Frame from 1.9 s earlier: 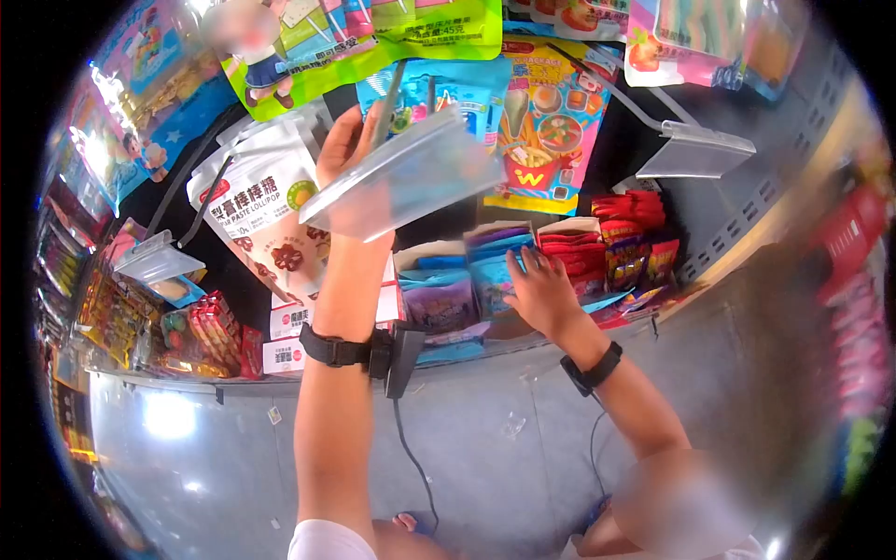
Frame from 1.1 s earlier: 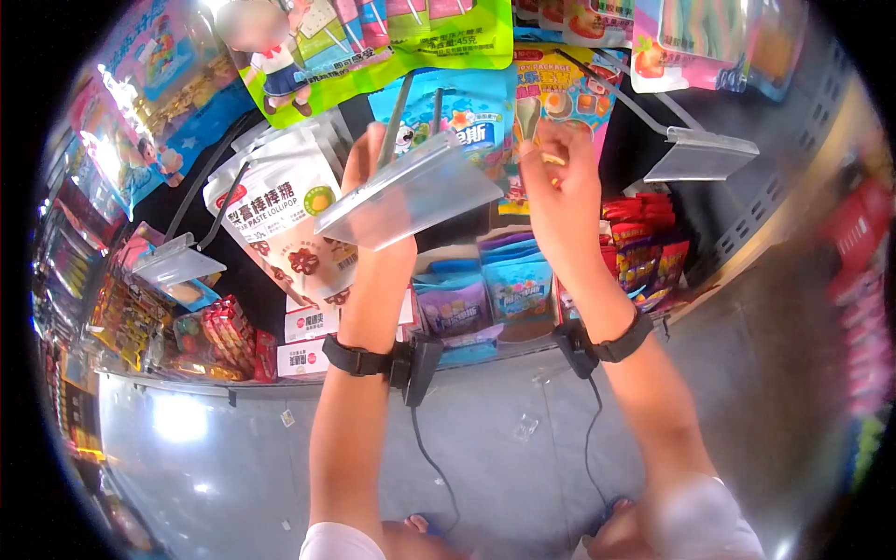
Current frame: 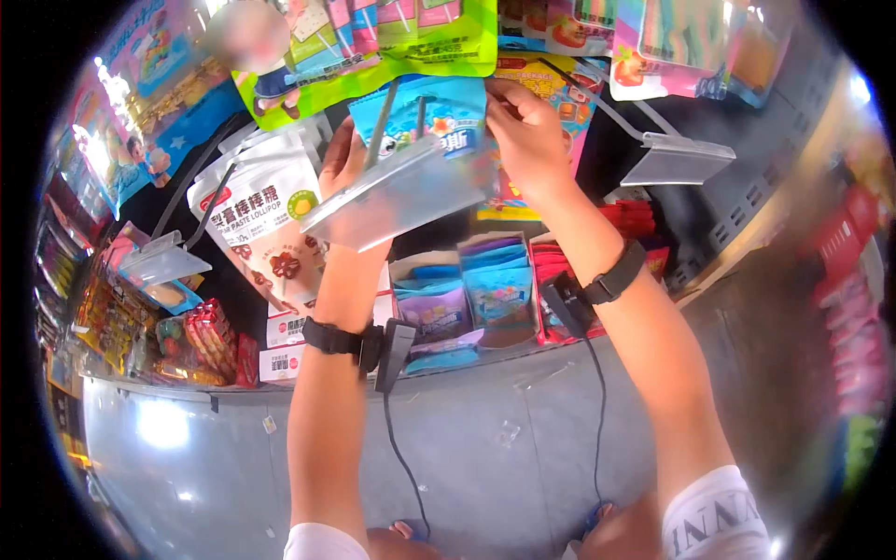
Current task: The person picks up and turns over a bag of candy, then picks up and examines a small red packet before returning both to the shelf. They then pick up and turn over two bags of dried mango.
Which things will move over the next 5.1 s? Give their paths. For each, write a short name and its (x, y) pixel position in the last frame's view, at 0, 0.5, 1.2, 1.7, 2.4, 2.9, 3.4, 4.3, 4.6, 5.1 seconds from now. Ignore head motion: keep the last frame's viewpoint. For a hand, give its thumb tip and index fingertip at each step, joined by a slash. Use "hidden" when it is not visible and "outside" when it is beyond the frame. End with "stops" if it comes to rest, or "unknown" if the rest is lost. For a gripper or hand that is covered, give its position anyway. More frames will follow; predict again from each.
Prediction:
light blue Alpenliebe candy bag: (427, 136) (427, 136) (430, 137) (440, 142) (431, 137) (432, 134) (434, 134) (439, 156) stops
left hand: (355, 130)/(367, 127) (353, 135)/(363, 118) (349, 145)/(376, 125) (386, 144)/(373, 131) (389, 175)/(373, 150) (387, 142)/(379, 125) (386, 142)/(378, 125) (384, 219)/(379, 198) (447, 283)/(438, 269) outside/(656, 547)
right hand: (479, 98)/(473, 88) (496, 92)/(487, 93) (484, 85)/(479, 82) (482, 79)/(481, 74) (488, 92)/(482, 85) (486, 71)/(481, 68) (487, 73)/(482, 71) (542, 201)/(529, 198) (507, 288)/(518, 268) (515, 303)/(518, 289)

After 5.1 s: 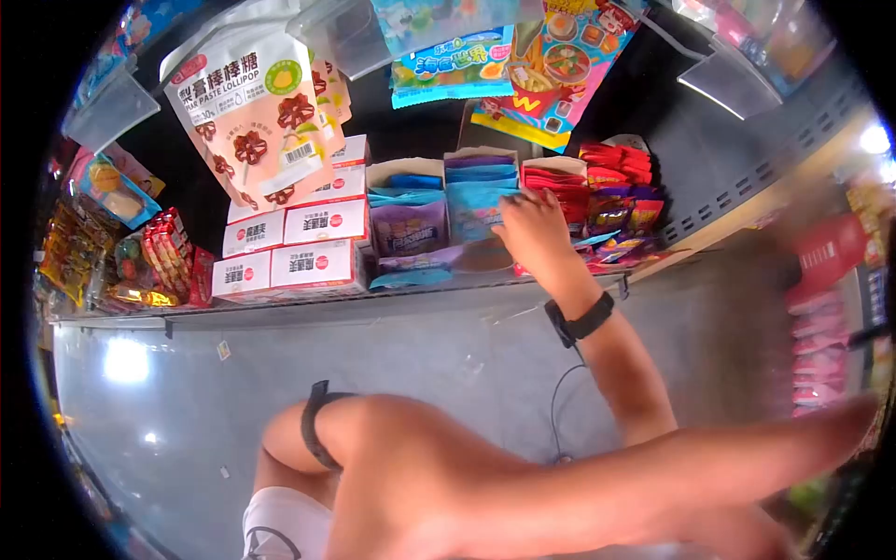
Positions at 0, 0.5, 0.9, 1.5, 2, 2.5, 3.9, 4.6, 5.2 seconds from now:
light blue Alpenliebe candy bag: (412, 279) (412, 279) (412, 279) (403, 278) (431, 236) (497, 198) (439, 80) (453, 80) (446, 77)
left hand: (613, 550)/(665, 514) outside/(665, 546) outside/(671, 551) outside/(681, 516) (420, 168)/(410, 155) (463, 215)/(455, 186) (383, 58)/(389, 41) (408, 57)/(397, 38) (392, 28)/(388, 15)
right hand: (500, 224)/(505, 210) (465, 227)/(474, 214) (419, 281)/(421, 259) (438, 280)/(431, 258) (461, 235)/(468, 231) (534, 167)/(533, 154) (500, 27)/(498, 23) (491, 20)/(490, 22) (471, 21)/(484, 21)

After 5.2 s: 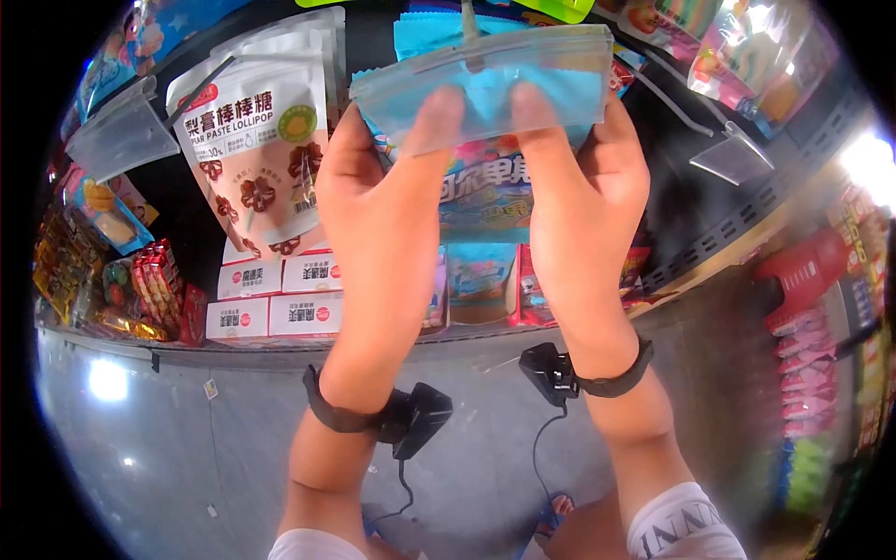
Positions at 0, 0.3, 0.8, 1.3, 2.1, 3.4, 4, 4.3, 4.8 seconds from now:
light blue Alpenliebe candy bag: (483, 151) (481, 150) (482, 147) (486, 144) (488, 147) (479, 104) (466, 115) stops
light blue Alpenliebe candy bag: (480, 270) (480, 270) (480, 270) (480, 270) (480, 270) (480, 270) (481, 265) (480, 281) (524, 253)
left hand: (446, 101)/(434, 81) (453, 106)/(433, 100) (456, 118)/(428, 105) (448, 102)/(430, 74) (453, 82)/(447, 77) (410, 117)/(391, 93) (463, 301)/(462, 280) (467, 297)/(456, 269) (494, 260)/(472, 238)
right hand: (520, 104)/(528, 100) (514, 107)/(525, 103) (513, 109)/(531, 95) (518, 95)/(540, 87) (520, 87)/(521, 99) (506, 57)/(510, 56) (507, 264)/(505, 249) (506, 272)/(505, 261) (564, 236)/(558, 229)

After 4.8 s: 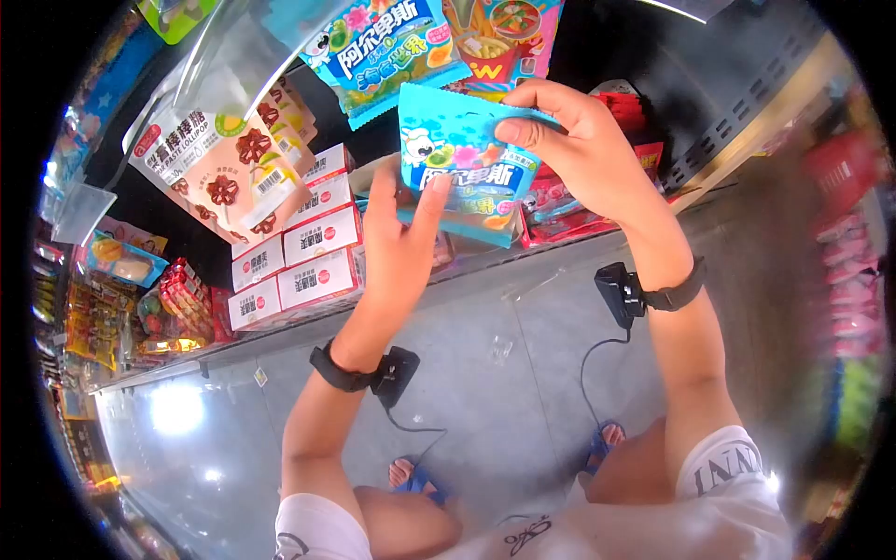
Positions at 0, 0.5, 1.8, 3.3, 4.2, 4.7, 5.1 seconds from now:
light blue Alpenliebe candy bag: (466, 164) (417, 140) (260, 100) (331, 88) (373, 46) (380, 52) (380, 52)
left hand: (445, 181)/(424, 164) (402, 144)/(388, 135) (263, 75)/(271, 62) (262, 58)/(281, 58) (312, 74)/(308, 59) (314, 89)/(296, 77) (330, 134)/(326, 141)
right hand: (499, 132)/(500, 128) (470, 95)/(458, 95) outside/(337, 4) (343, 11)/(364, 8) outside (475, 39)/(486, 34) (478, 179)/(469, 146)

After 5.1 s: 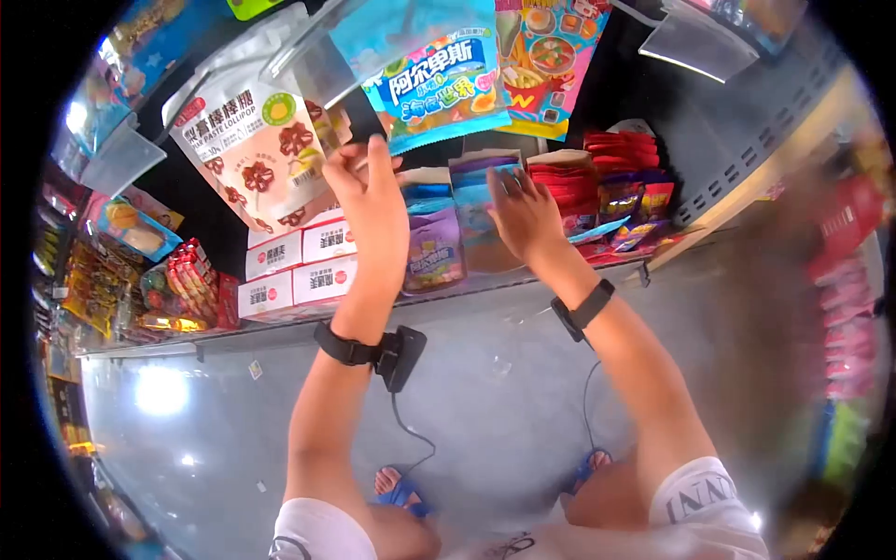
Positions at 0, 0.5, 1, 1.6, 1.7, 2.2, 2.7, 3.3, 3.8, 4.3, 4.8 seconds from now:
light blue Alpenliebe candy bag: (480, 207) (489, 211) (531, 186) (506, 177) (499, 180) (501, 188) (480, 172) (397, 107) (417, 103) (425, 85) (431, 80)
left hand: (375, 140)/(367, 146) (440, 164)/(439, 170) (521, 178)/(516, 164) (479, 140)/(473, 131) (470, 139)/(464, 137) (489, 159)/(468, 147) (460, 139)/(437, 121) (352, 66)/(341, 54) (370, 74)/(368, 70) (363, 88)/(374, 88) (374, 93)/(370, 88)
right hand: (499, 202)/(495, 169) (503, 208)/(507, 201) (553, 127)/(547, 125) (523, 146)/(515, 137) (516, 149)/(504, 143) (524, 135)/(511, 135) (502, 125)/(506, 120) (411, 34)/(427, 30) (440, 35)/(445, 36) (456, 54)/(453, 76) (455, 51)/(462, 66)

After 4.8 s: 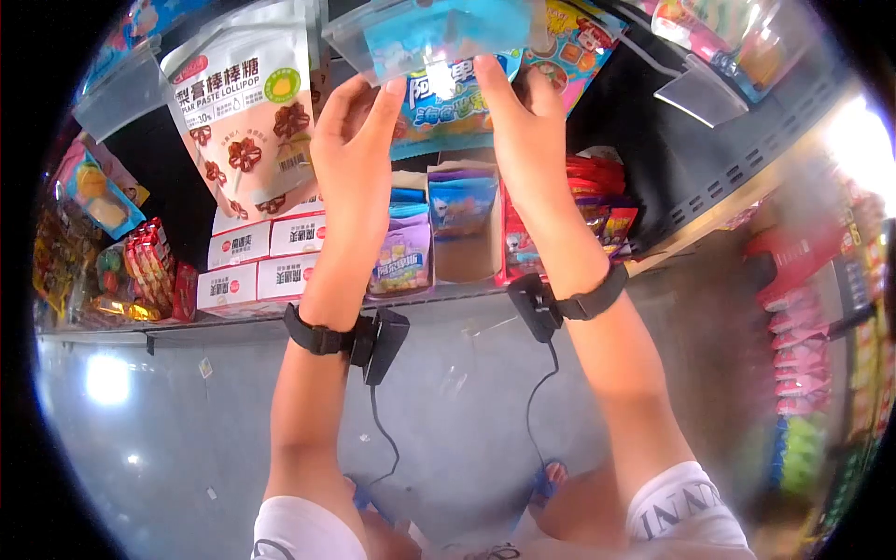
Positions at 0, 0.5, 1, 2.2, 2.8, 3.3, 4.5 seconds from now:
dark blue Alpenliebe candy bag: (462, 207) (462, 207) (459, 209) (562, 225) (536, 167) (489, 120) (437, 105)
left hand: (394, 86)/(385, 80) (344, 100)/(347, 93) (356, 118)/(363, 124) (554, 230)/(546, 206) (511, 167)/(503, 143) (433, 85)/(425, 83) (394, 48)/(399, 64)
right hand: (485, 61)/(482, 76) (513, 150)/(514, 148) (473, 217)/(469, 196) (630, 125)/(604, 147) (583, 138)/(569, 139) (555, 79)/(540, 80) (481, 29)/(483, 40)

